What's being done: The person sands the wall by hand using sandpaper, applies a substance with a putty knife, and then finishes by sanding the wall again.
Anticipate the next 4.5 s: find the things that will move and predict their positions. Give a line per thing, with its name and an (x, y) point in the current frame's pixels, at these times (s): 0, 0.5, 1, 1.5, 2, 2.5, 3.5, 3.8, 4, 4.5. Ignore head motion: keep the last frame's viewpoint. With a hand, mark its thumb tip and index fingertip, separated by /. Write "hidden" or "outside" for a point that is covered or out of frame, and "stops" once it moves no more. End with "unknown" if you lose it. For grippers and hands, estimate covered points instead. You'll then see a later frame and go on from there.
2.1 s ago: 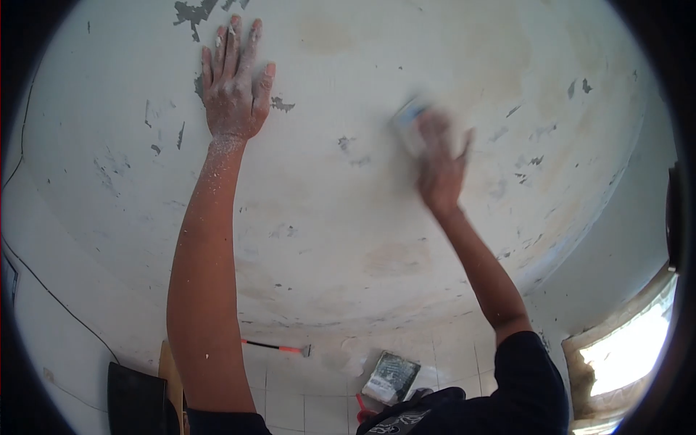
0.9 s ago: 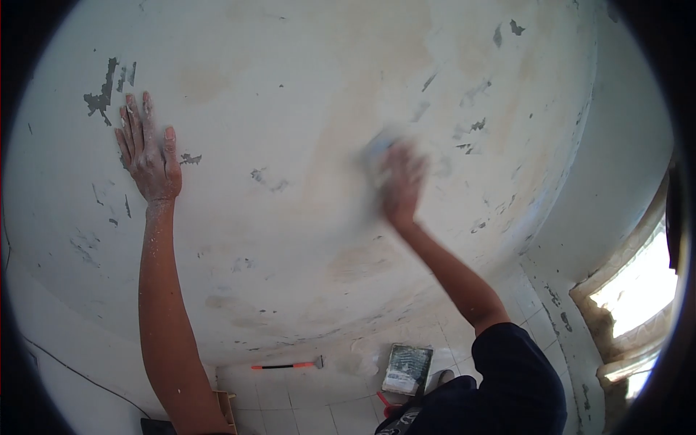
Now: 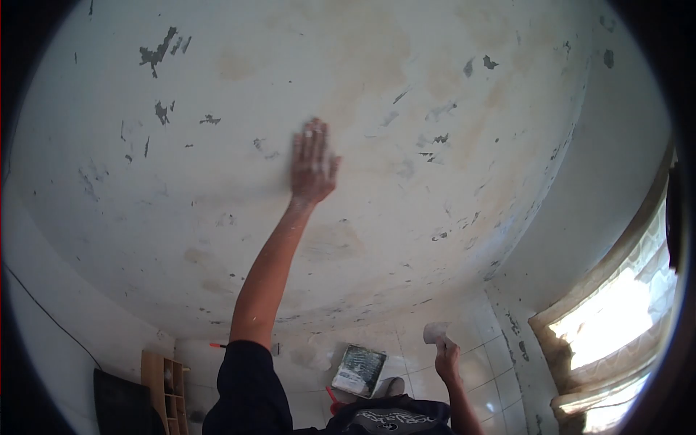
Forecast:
grey sandpaper sheet with blue print: (435, 333) (445, 350) (445, 350) (477, 313) (505, 279) (500, 280) (533, 95) (452, 52) (390, 33) (385, 18)
left hand: (339, 156)/(323, 125) (331, 178)/(323, 153) (296, 186)/(271, 165) (417, 105)/(412, 70) (468, 111)/(475, 81) (445, 11)/outside (297, 73)/(273, 45) unknown
right hand: (439, 338)/(439, 344) (453, 351)/(451, 360) (452, 353)/(449, 357) (483, 315)/(479, 321) (512, 279)/(507, 284) (507, 281)/(503, 289) (532, 109)/(533, 92) (468, 14)/outside (393, 69)/(377, 39) (407, 42)/(382, 22)

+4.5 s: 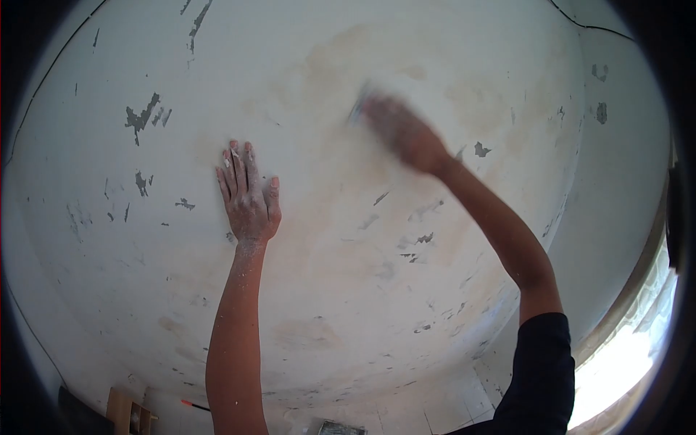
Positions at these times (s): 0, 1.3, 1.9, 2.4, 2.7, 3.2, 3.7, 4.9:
grey sandpaper sheet with blue print: (370, 107) (420, 90) (339, 226) (341, 67) (289, 141) (371, 25) (248, 153) (269, 298)
right hand: (392, 133)/(366, 111) (393, 140)/(379, 114) (367, 235)/(340, 220) (358, 109)/(333, 77) (317, 162)/(285, 147) (363, 39)/(366, 16) (284, 161)/(240, 161) (287, 308)/(264, 302)

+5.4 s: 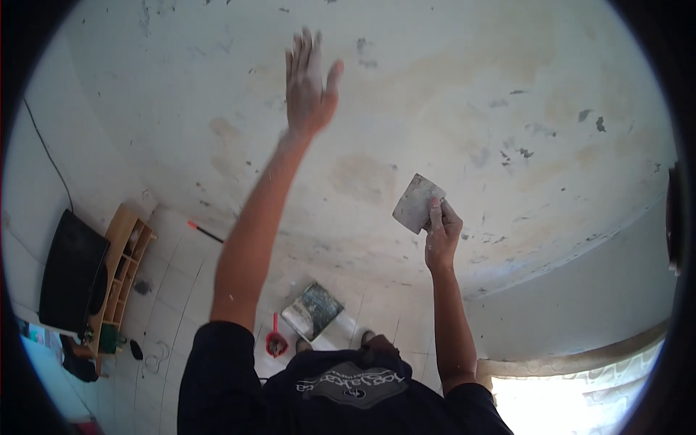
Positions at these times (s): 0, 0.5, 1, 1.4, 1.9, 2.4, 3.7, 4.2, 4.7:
grey sandpaper sheet with blue print: (418, 202) (425, 252) (475, 255) (477, 260) (476, 259) (502, 268) (486, 178) (481, 157) (454, 150)
left hand: (341, 66)/(320, 35) (423, 255)/(422, 249) (413, 190)/(383, 183) (418, 186)/(390, 181) (470, 205)/(453, 182) (478, 203)/(468, 181) (494, 183)/(483, 171) (492, 166)/(485, 151) (467, 155)/(446, 146)
right hand: (435, 199)/(422, 203) (432, 242)/(427, 244) (482, 251)/(478, 251) (485, 254)/(482, 257) (481, 255)/(478, 258) (509, 265)/(505, 267) (598, 207)/(608, 200) (568, 196)/(573, 179) (546, 203)/(545, 190)

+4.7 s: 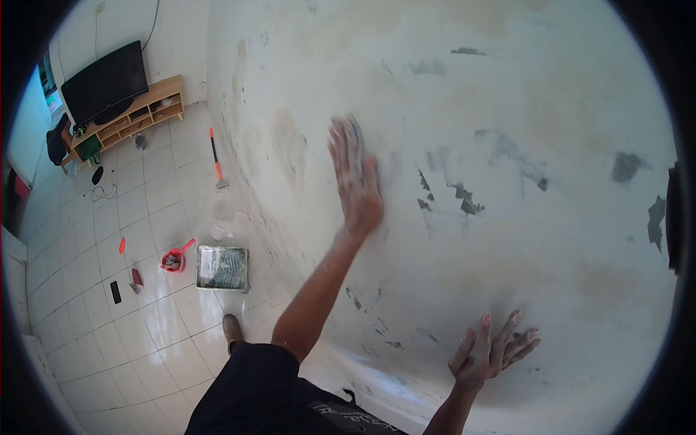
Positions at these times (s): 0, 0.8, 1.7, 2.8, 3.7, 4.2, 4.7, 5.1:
grey sandpaper sheet with blue print: (355, 136) (354, 151) (373, 179) (313, 350) (321, 411) (326, 426) (337, 413) (315, 388)
left hand: (376, 159)/(346, 125) (370, 163)/(345, 132) (388, 198)/(375, 160) (310, 340)/(318, 345) (346, 348)/(376, 344) (392, 360)/(422, 370) (496, 263)/(550, 254) (476, 277)/(532, 267)
right hand: (472, 335)/(485, 313) (472, 325)/(483, 304) (452, 367)/(461, 351) (310, 361)/(329, 352) (312, 420)/(313, 415) (316, 434)/(319, 430) (329, 423)/(332, 416) (307, 399)/(308, 394)

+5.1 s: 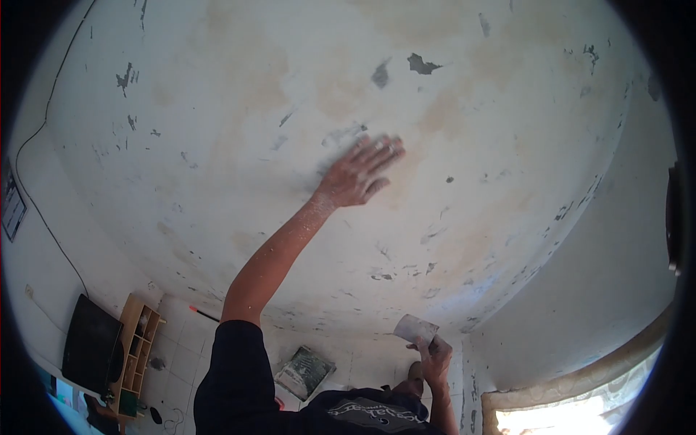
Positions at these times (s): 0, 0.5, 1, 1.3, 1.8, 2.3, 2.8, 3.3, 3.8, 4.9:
grey sandpaper sheet with blue print: (415, 330) (419, 328) (435, 333) (453, 337) (447, 329) (420, 337) (427, 330) (427, 330) (418, 323) outside
left hand: (391, 188)/(403, 154) (286, 100)/(250, 84) (470, 161)/(470, 123) (509, 199)/(528, 172) (448, 51)/(452, 11) (219, 94)/(193, 82) (294, 14)/(246, 7) (459, 74)/(459, 24) outside unknown
right hand: (419, 339)/(418, 337) (423, 338)/(421, 337) (438, 342)/(436, 340) (455, 346)/(452, 343) (447, 340)/(444, 338) (424, 344)/(422, 343) (429, 339)/(427, 337) (431, 336)/(428, 335) (422, 330)/(421, 329) (434, 29)/outside

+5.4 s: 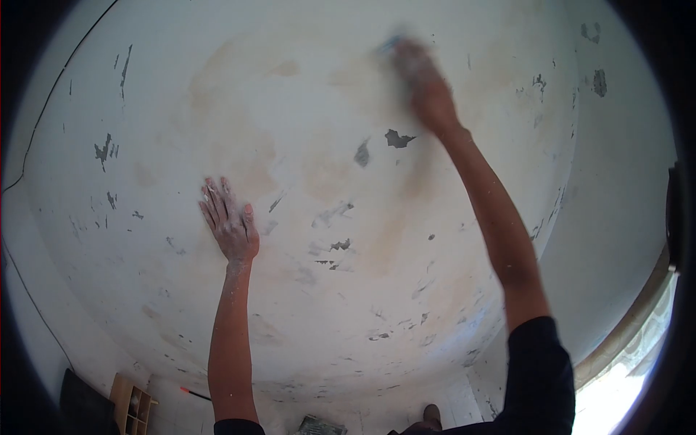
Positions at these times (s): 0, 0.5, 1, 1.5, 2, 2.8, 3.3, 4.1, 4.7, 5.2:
grey sandpaper sheet with blue print: (402, 48) (337, 114) (421, 63) (290, 254) (315, 365) (352, 413) (333, 433) outside outside outside
right hand: (410, 82)/(391, 44) (377, 121)/(346, 96) (402, 101)/(396, 68) (318, 268)/(293, 255) (326, 362)/(326, 362) (355, 402)/(362, 400) (335, 417)/(337, 420) outside outside outside

